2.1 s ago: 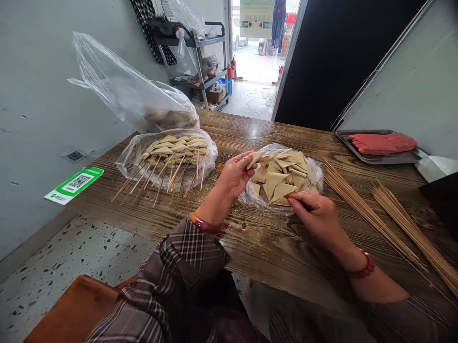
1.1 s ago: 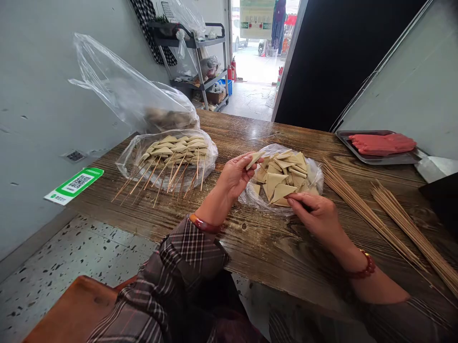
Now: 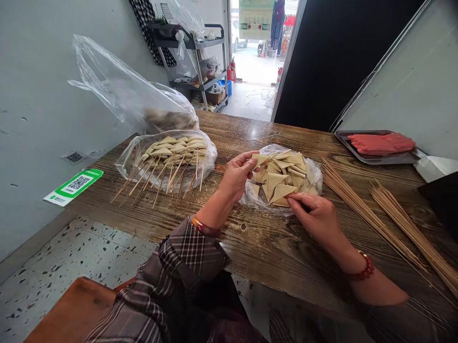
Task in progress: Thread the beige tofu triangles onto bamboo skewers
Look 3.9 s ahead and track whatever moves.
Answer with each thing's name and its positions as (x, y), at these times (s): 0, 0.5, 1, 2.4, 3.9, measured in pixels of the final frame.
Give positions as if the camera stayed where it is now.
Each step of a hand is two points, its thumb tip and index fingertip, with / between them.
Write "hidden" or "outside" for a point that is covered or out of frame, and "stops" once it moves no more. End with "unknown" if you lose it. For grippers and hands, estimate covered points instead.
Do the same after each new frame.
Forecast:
beige tofu triangle: (255, 158) (258, 160) (261, 162) (269, 166) (261, 167)
left hand: (261, 159)/(261, 154) (263, 161)/(264, 156) (263, 159)/(266, 162) (268, 162)/(271, 162) (261, 159)/(268, 164)

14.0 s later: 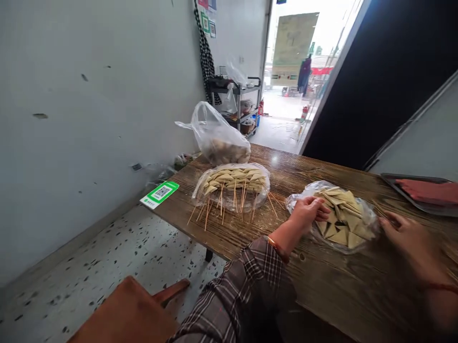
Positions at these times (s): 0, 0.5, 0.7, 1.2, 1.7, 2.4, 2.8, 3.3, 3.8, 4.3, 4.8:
bamboo skewer: hidden hidden (390, 215) (394, 218) (392, 204) (422, 205) (385, 208) (359, 213) (351, 212) stops
beige tofu triangle: hidden hidden hidden hidden hidden hidden (326, 198) (341, 196) (339, 201) (344, 203) (349, 206)
left hand: (326, 199)/(327, 204) (328, 200)/(327, 205) (331, 200)/(330, 205) (334, 202)/(331, 206) (338, 201)/(333, 203) (322, 192)/(316, 188) (320, 195)/(316, 194) (347, 201)/(338, 196) (342, 200)/(337, 197) (347, 203)/(341, 200) (356, 206)/(344, 200)

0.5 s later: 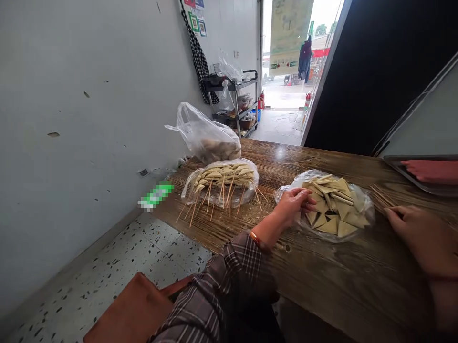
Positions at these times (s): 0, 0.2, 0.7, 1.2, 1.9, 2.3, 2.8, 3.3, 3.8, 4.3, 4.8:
bamboo skewer: hidden (385, 200) (389, 203) (380, 188) (401, 187) (363, 194) (338, 201) (331, 200) (332, 199) (332, 200) (335, 202)
beige tofu triangle: hidden hidden hidden hidden hidden (313, 188) (321, 185) (321, 189) (325, 191) (329, 194) (334, 198)
left hand: (312, 189)/(312, 194) (314, 190)/(315, 195) (317, 191)/(317, 196) (321, 190)/(318, 193) (305, 182)/(301, 178) (307, 185)/(303, 185) (326, 189)/(320, 185) (324, 189)/(320, 186) (328, 192)/(323, 188) (334, 194)/(326, 188) (338, 196)/(333, 190)

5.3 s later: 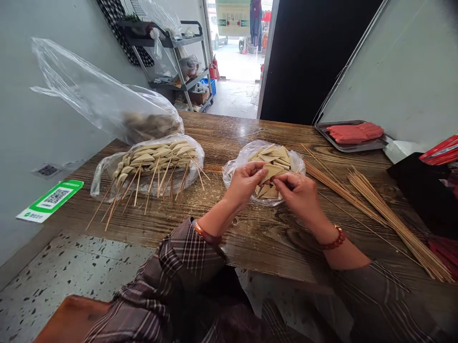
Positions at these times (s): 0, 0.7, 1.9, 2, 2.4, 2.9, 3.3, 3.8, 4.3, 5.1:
bamboo skewer: (272, 175) (269, 176) (264, 174) (265, 174) (263, 162) (278, 156) (269, 166) (273, 168) hidden hidden
beige tofu triangle: (272, 171) (264, 167) (256, 164) (259, 163) (272, 169) (281, 160) (271, 169) (274, 173) stops
left hand: (273, 170)/(271, 167) (265, 165)/(264, 162) (261, 157)/(259, 164) (264, 159)/(262, 164) (271, 165)/(272, 172) (253, 166)/(253, 163) (255, 167)/(253, 165) (256, 167)/(255, 167) stops
right hand: (275, 180)/(270, 184) (273, 181)/(268, 181) (271, 181)/(264, 180) (271, 179)/(264, 179) (275, 175)/(271, 181) (287, 168)/(282, 172) (277, 175)/(272, 177) (326, 141)/(323, 135) (346, 142)/(344, 137) (350, 151)/(344, 146)

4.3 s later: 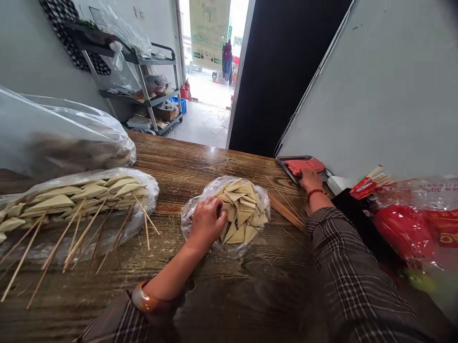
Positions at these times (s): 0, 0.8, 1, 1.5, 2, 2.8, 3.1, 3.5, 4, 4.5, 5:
beige tofu triangle: (242, 216) (242, 216) (242, 216) (242, 216) (243, 220) (246, 221) (241, 220) (238, 218) (240, 214) (240, 218) (235, 225)
beige tofu triangle: hidden hidden hidden hidden (218, 200) (212, 200) (205, 204) (202, 207) (219, 211) (215, 208) (213, 202)
red sausage piece: (302, 172) (303, 178) (302, 176) (306, 183) stops
left hand: (223, 210)/(223, 210) (223, 210)/(224, 210) (224, 209)/(225, 208) (224, 211)/(227, 210) (216, 200)/(216, 198) (211, 205)/(211, 197) (202, 192)/(208, 199) (205, 199)/(212, 192) (220, 199)/(222, 200) (222, 208)/(217, 199) (212, 201)/(211, 196)
right hand: (302, 178)/(301, 172) (306, 185)/(301, 181) (305, 185)/(300, 182) (281, 190)/(277, 183) (247, 228)/(250, 228) (255, 228)/(254, 231) (246, 230)/(248, 232) (243, 228)/(245, 230) (246, 225)/(245, 225) (247, 228)/(241, 226) (244, 234)/(238, 233)

